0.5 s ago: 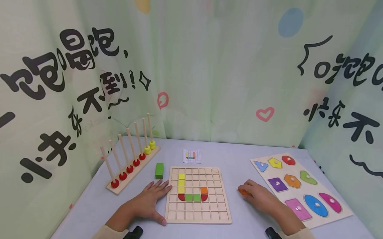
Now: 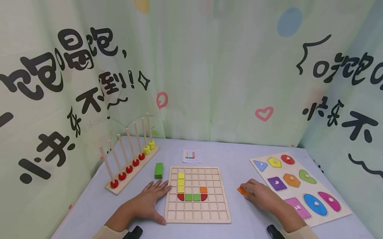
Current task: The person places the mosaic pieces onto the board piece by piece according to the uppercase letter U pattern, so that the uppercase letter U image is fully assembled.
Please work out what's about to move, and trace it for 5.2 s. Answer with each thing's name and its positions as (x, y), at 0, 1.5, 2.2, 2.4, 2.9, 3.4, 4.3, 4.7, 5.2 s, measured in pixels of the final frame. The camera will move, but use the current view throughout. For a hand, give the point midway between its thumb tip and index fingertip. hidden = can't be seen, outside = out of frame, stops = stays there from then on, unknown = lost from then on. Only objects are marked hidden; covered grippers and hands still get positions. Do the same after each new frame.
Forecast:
orange square mosaic tile: (247, 195) (248, 195) (233, 191) (229, 190) (221, 188) (212, 186) (205, 183) stops
right hand: (246, 191) (250, 195) (235, 188) (231, 187) (223, 186) (215, 185) (209, 182) stops

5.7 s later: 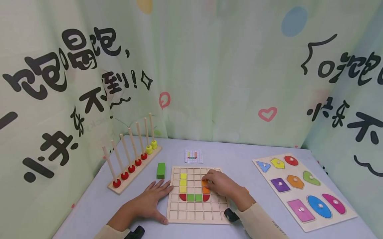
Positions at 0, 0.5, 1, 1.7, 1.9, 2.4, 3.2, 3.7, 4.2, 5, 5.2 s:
orange square mosaic tile: hidden (246, 190) hidden hidden hidden (244, 191) (241, 190) (232, 187) (225, 184) (215, 180) (212, 179)
right hand: (208, 182) (209, 181) (222, 182) (238, 186) (241, 188) (246, 192) (244, 189) (235, 186) (228, 183) (218, 179) (215, 178)

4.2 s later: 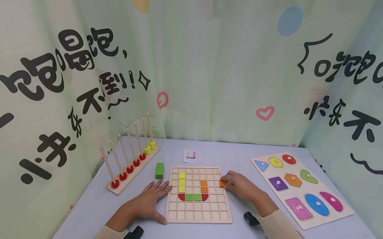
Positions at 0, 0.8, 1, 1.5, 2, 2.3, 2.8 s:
orange square mosaic tile: (223, 183) (213, 180) (210, 178) (207, 178) (204, 177) (203, 176) hidden
right hand: (226, 183) (217, 179) (214, 177) (211, 176) (209, 175) (208, 175) unknown

